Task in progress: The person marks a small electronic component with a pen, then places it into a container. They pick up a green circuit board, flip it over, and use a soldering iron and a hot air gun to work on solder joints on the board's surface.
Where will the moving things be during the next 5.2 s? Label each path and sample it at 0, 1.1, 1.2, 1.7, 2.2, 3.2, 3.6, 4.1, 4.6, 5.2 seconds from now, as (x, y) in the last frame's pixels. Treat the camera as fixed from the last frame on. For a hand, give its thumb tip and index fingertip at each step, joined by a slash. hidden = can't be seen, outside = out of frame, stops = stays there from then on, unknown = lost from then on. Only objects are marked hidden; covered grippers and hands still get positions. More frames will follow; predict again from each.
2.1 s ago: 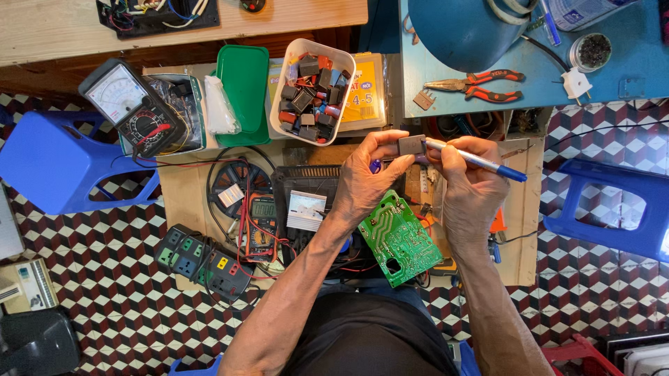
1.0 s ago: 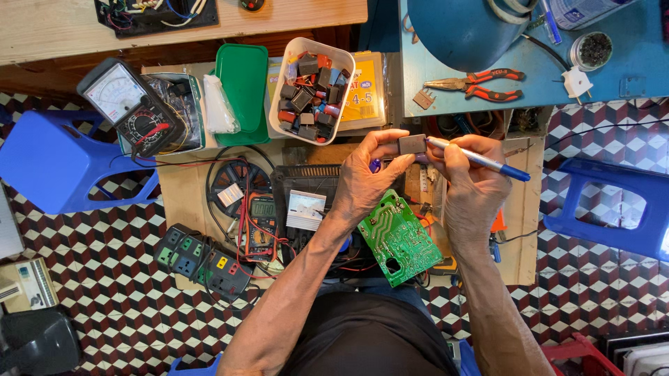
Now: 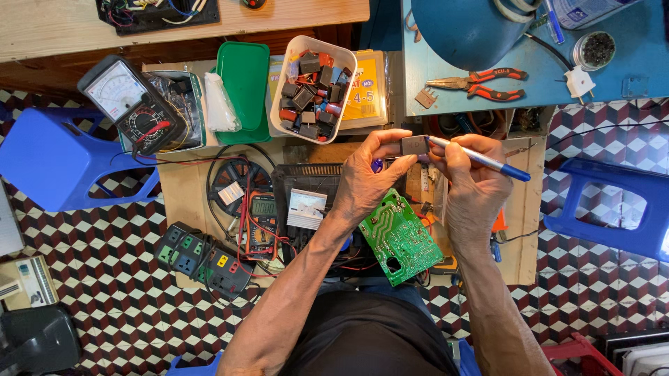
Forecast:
white and blue marker pen: (479, 158) (509, 169) (515, 175) (523, 172) (523, 174) (425, 179) (413, 174) (408, 158) outside hidden
blue pen cap: (376, 165) (377, 143) (379, 127) (382, 96) (382, 83) (377, 156) (377, 157) (372, 152) hidden hidden
small flat dark rectangular component: (415, 145) (415, 117) (419, 98) (422, 64) (401, 64) (432, 60) (432, 60) (432, 60) (432, 60) hidden
left hand: (412, 160)/(407, 136) (411, 137)/(405, 110) (415, 118)/(409, 90) (415, 90)/(408, 63) (416, 78)/(403, 57) (371, 136)/(383, 121) (368, 137)/(378, 120) (357, 134)/(374, 117) outside outside
right hand: (452, 148)/(455, 145) (488, 154)/(487, 149) (496, 159)/(494, 153) (504, 160)/(499, 156) (503, 162)/(498, 156) (400, 174)/(407, 165) (389, 176)/(394, 166) (386, 153)/(383, 146) (389, 151)/(380, 145) (439, 124)/(435, 114)

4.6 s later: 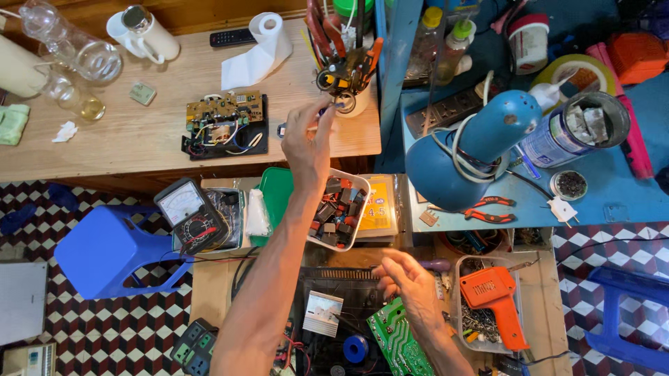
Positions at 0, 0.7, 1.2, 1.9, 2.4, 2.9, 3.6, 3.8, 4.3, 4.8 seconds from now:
left hand: (332, 116)/(329, 104) (344, 72)/(342, 66) unknown
right hand: (388, 261)/(381, 254) (431, 240)/(428, 231) (411, 196)/(414, 187) (333, 220)/(333, 198) (420, 287)/(421, 276) (405, 347)/(410, 322) (358, 219)/(359, 203) (349, 196)/(346, 184) (364, 228)/(368, 220) (367, 229)/(363, 218)

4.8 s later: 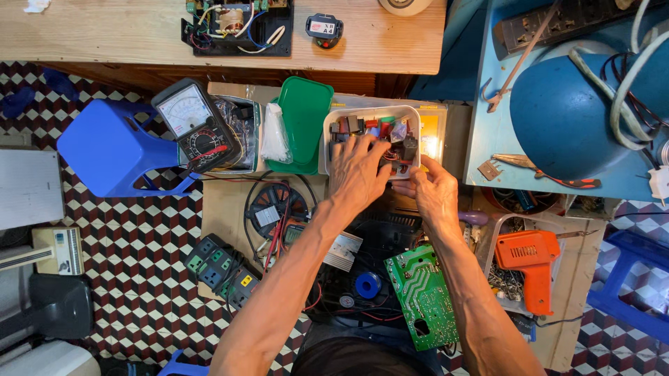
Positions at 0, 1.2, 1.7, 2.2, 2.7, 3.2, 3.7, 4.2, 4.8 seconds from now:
small flat component with metal pins: (489, 169) (489, 169) (489, 169) (489, 169) (489, 169) (489, 169) (489, 169) (495, 171) (405, 295)
white plastic tub of components: (372, 142) (368, 147) (371, 148) (370, 147) (373, 146) (371, 146) (372, 148) (366, 166) (366, 166)
left hand: (390, 168)/(385, 143) (389, 156)/(371, 130) (349, 174)/(335, 104) (350, 138)/(354, 101) (360, 151)/(378, 101) (376, 167)/(380, 99) (389, 153)/(386, 98) (334, 271)/(327, 249) (366, 306)/(359, 280)
right hand: (415, 169)/(410, 154) (409, 171)/(403, 159) (414, 170)/(406, 164) (412, 169)/(405, 164) (413, 169)/(407, 162) (413, 170)/(404, 165) (419, 173)/(413, 166) (513, 175)/(520, 172) (418, 296)/(415, 299)

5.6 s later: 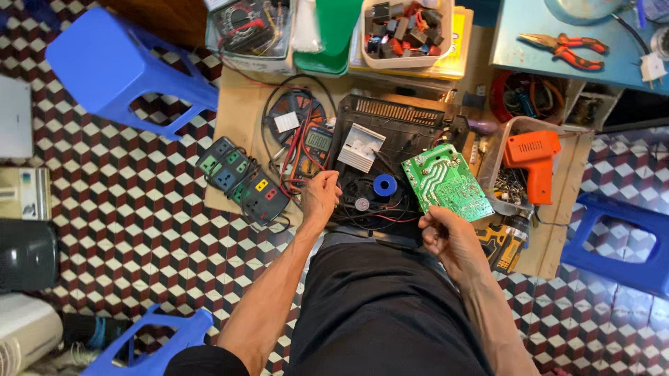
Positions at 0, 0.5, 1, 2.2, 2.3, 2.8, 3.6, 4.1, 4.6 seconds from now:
green and yellow circuit board: (446, 186) (446, 186) (446, 186) (458, 155) (463, 149) (445, 150) (432, 146) (448, 133) (472, 175)
left hand: (337, 176)/(337, 175) (347, 215)/(341, 213) (359, 177)/(338, 159) (434, 177)/(424, 166) (437, 162)/(429, 156) (430, 135)/(473, 147) (419, 127)/(455, 144) (432, 133)/(422, 116) (451, 113)/(452, 132)
right hand: (433, 209)/(432, 219) (412, 216)/(405, 227) (441, 244)/(430, 230) (502, 195)/(501, 184) (500, 199)/(502, 185) (425, 216)/(437, 195) (455, 189)/(469, 175) (460, 162)/(464, 140) (513, 174)/(495, 164)

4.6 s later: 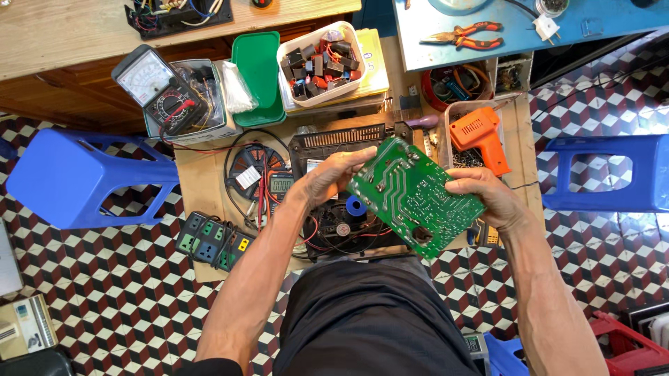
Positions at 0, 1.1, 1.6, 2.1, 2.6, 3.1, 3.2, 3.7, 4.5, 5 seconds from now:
green and yellow circuit board: (416, 196) (399, 178) (396, 179) (396, 181) (404, 198) (405, 211) stops
left hand: (373, 152)/(385, 164) (366, 165)/(369, 171) (364, 168)/(367, 171) (364, 170)/(366, 172) (371, 208)/(371, 194) (367, 222)/(366, 201) (367, 222)/(366, 202) (367, 215)/(368, 199) (368, 212)/(366, 188) (365, 215)/(362, 183)
right hand: (451, 185)/(435, 179) (438, 182)/(432, 185) (436, 183)/(429, 185) (434, 186)/(430, 190) (442, 203)/(439, 194) (446, 215)/(448, 199) (447, 216)/(450, 200) (446, 217)/(450, 201) (446, 219)/(448, 204) (445, 220)/(448, 206)

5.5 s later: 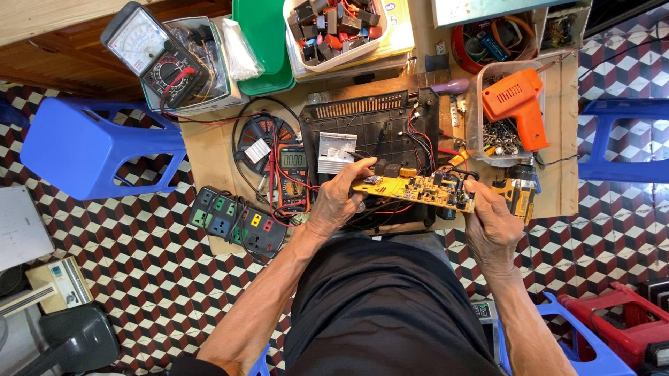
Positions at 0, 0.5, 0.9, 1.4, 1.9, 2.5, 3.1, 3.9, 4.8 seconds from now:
green and yellow circuit board: (415, 190) (414, 192) (416, 190) (425, 185) (426, 187) (420, 189) (416, 170) (423, 173) (428, 175)
left hand: (366, 193)/(374, 158) (363, 193)/(373, 160) (368, 193)/(369, 153) (377, 186)/(370, 153) (380, 188)/(368, 160) (372, 195)/(365, 168) (369, 167)/(347, 146) (334, 174)/(308, 162) (336, 172)/(321, 163)
right hand: (464, 196)/(468, 183) (464, 197)/(466, 183) (464, 195)/(468, 181) (469, 193)/(474, 178) (469, 194)/(475, 180) (470, 194)/(474, 177) (456, 181)/(462, 167) (464, 180)/(465, 168) (467, 187)/(466, 174)

